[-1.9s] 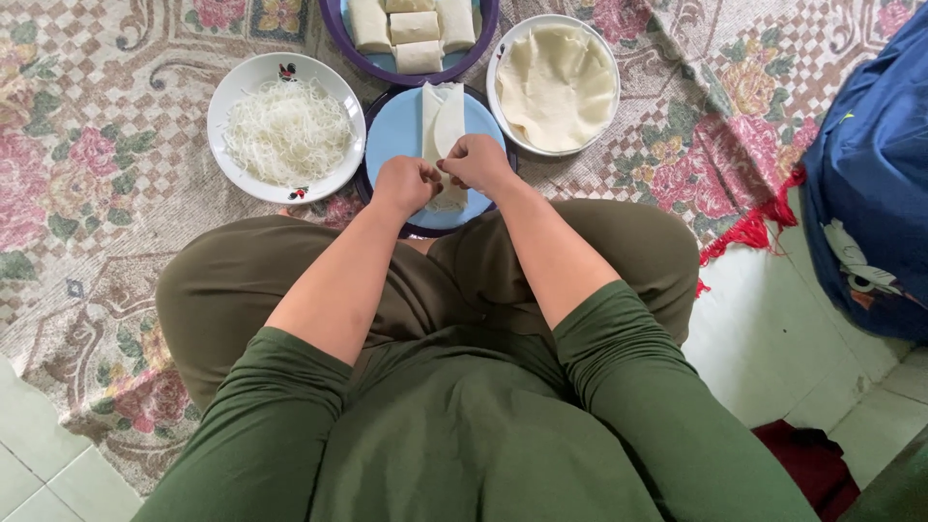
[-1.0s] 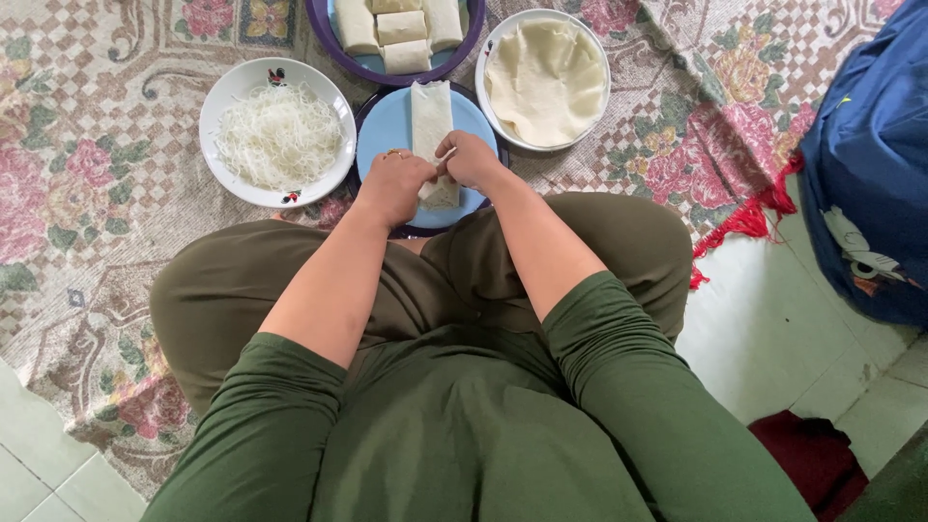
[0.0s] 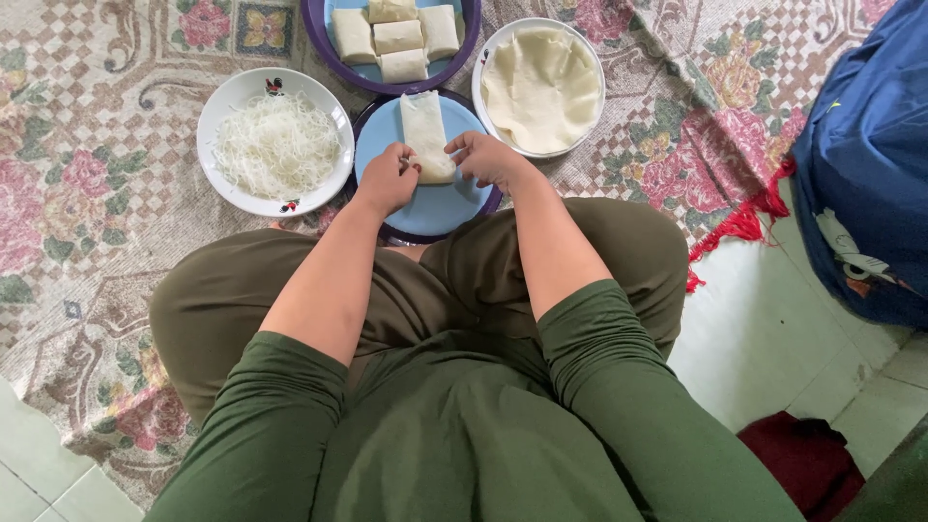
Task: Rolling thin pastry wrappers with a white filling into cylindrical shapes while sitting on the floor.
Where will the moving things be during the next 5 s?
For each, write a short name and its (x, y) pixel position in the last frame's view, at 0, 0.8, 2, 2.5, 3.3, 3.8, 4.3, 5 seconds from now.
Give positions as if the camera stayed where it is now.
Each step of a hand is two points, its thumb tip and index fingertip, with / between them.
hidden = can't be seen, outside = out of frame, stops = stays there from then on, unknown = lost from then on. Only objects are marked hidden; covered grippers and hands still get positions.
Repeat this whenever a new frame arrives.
folded pastry roll: (426, 142) (427, 144) (424, 147) (431, 163) (425, 151) (426, 149) (426, 156) (425, 149)
left hand: (415, 167)/(414, 162) (418, 163)/(402, 151) (403, 173)/(419, 160) (408, 183)/(418, 173) (412, 170)/(394, 145) (411, 149)/(395, 150) (414, 156)/(401, 138) (419, 149)/(419, 144)
right hand: (470, 174)/(452, 152) (448, 158)/(455, 147) (461, 168)/(445, 153) (462, 175)/(452, 164) (458, 149)/(456, 151) (444, 140)/(446, 119) (441, 158)/(438, 145) (433, 148)/(427, 122)

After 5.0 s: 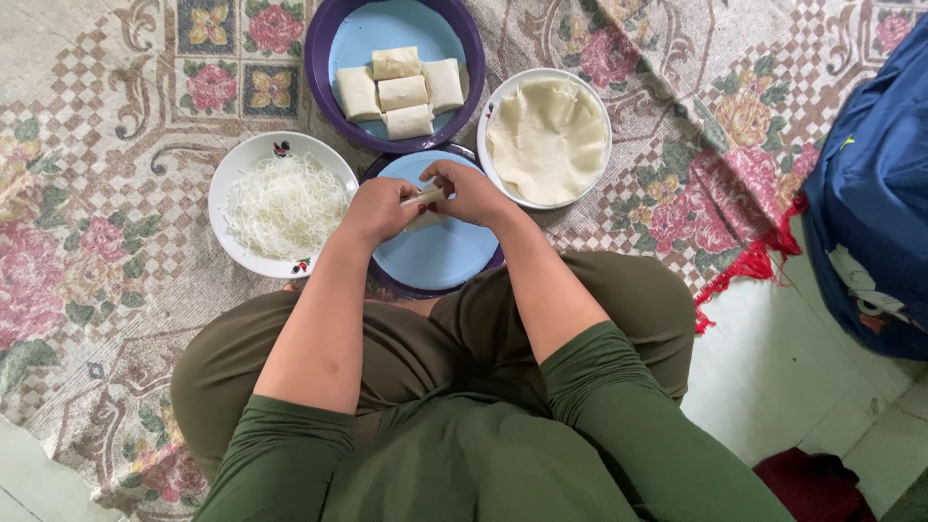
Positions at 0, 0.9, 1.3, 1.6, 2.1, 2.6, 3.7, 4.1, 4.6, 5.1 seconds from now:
folded pastry roll: (423, 204) (414, 120) (420, 116) (427, 112) (403, 113) stops
thin round pastry wrapper: (547, 139) (547, 139) (547, 139) (547, 139) (547, 139) (541, 125) (433, 179) (417, 200) (421, 210) (417, 214)
left hand: (417, 208)/(418, 202) (404, 105)/(412, 105) (405, 91)/(419, 90) (414, 110)/(425, 98) (408, 237)/(407, 217) (407, 233)/(402, 215) (375, 223)/(372, 215) (355, 228)/(348, 228) (366, 227)/(358, 217) (418, 246)/(398, 208)
right hand: (431, 205)/(424, 180) (456, 134)/(459, 109) (459, 131)/(459, 108) (463, 132)/(457, 111) (549, 168)/(550, 159) (514, 177)/(523, 170) (472, 141)/(469, 141) (467, 196)/(473, 173) (481, 218)/(481, 198) (420, 218)/(416, 184)

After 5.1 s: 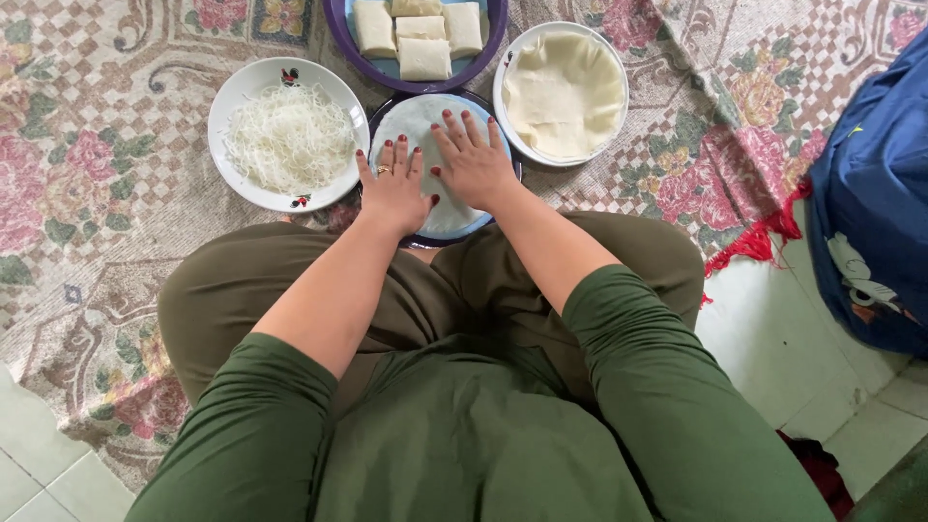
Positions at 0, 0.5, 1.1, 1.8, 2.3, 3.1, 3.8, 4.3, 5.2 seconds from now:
thin round pastry wrapper: (432, 162) (435, 160) (438, 150) (439, 138) (451, 38) (456, 140) (437, 148) (436, 157) (439, 157)
left hand: (432, 194)/(414, 153) (429, 187)/(410, 146) (466, 215)/(459, 214) (467, 172)/(466, 178) (452, 67)/(450, 74) (447, 204)/(441, 159) (436, 222)/(427, 179) (433, 225)/(421, 180) (450, 211)/(440, 166)
right hand: (440, 162)/(437, 128) (443, 158)/(447, 120) (504, 153)/(504, 152) (473, 211)/(490, 165) (494, 80)/(488, 61) (533, 163)/(517, 144) (508, 190)/(480, 163) (507, 180)/(486, 152) (504, 164)/(485, 133)

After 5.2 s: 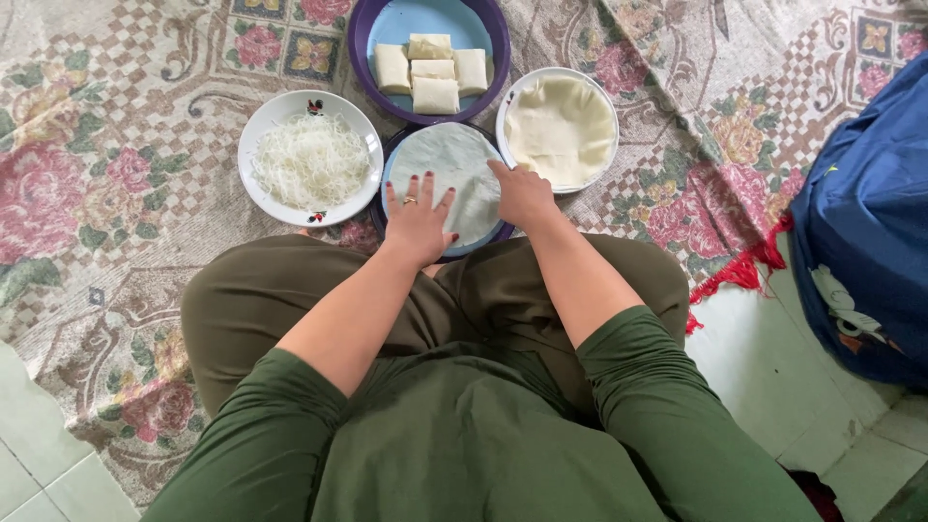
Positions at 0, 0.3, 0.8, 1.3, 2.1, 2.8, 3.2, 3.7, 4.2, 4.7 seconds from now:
pinch of white shredded filling: hidden hidden hidden hidden (271, 123) (245, 68) (320, 61) (456, 144) (464, 197) (461, 207)
left hand: (456, 234)/(447, 191) (447, 233)/(439, 191) (361, 162)/(360, 155) (312, 183)/(275, 174) (253, 119)/(266, 122) (245, 46)/(249, 47) (306, 26)/(304, 24) (453, 147)/(457, 138) (455, 194)/(461, 188) (445, 230)/(451, 178)
right hand: (509, 191)/(491, 162) (506, 196)/(487, 170) (487, 189)/(484, 154) (493, 181)/(493, 167) (488, 183)/(488, 166) (486, 183)/(485, 165) (484, 178)/(484, 161) (491, 177)/(490, 156) (493, 183)/(492, 162) (483, 198)/(476, 179)

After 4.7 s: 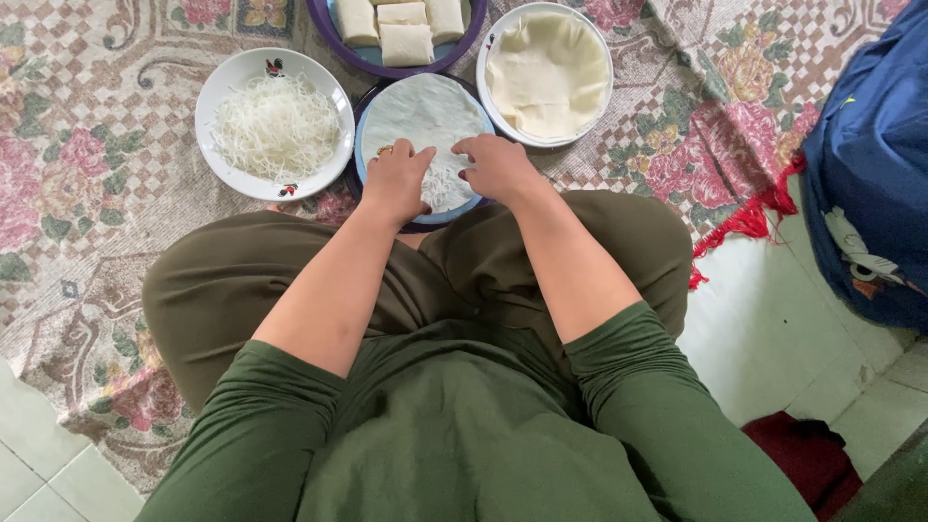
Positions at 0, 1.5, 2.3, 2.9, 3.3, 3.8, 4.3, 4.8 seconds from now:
left hand: (427, 209)/(429, 153) (414, 202)/(411, 205) (423, 188)/(421, 197) (426, 180)/(423, 191) (434, 179)/(424, 177) (314, 170)/(297, 157) (305, 143)/(304, 152) (282, 122)/(288, 127)
right hand: (465, 173)/(456, 153) (445, 188)/(440, 180) (447, 172)/(437, 169) (454, 171)/(441, 158) (456, 176)/(442, 160) (450, 171)/(441, 158) (446, 165)/(436, 154) (444, 159)/(437, 149)

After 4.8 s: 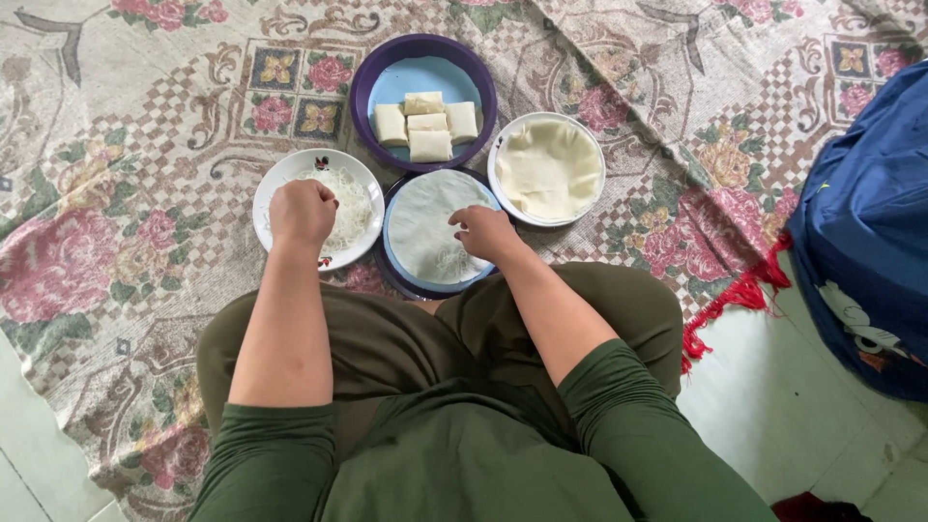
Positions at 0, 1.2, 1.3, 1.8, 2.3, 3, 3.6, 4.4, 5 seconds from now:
pinch of white shredded filling: (335, 207) (475, 209) (481, 217) (458, 239) (452, 254) stops
left hand: (326, 204)/(330, 208) (464, 210)/(470, 205) (464, 218)/(470, 217) (447, 241)/(450, 237) (443, 266)/(450, 253) (426, 239)/(432, 234) (420, 249)/(430, 235) (440, 262)/(438, 254) (442, 260)/(439, 255)
right hand: (460, 233)/(453, 225) (482, 223)/(473, 212) (486, 223)/(475, 208) (477, 248)/(456, 233) (474, 243)/(460, 235) (466, 239)/(465, 237) (472, 249)/(465, 250) (458, 264)/(457, 248) (454, 256)/(451, 248)

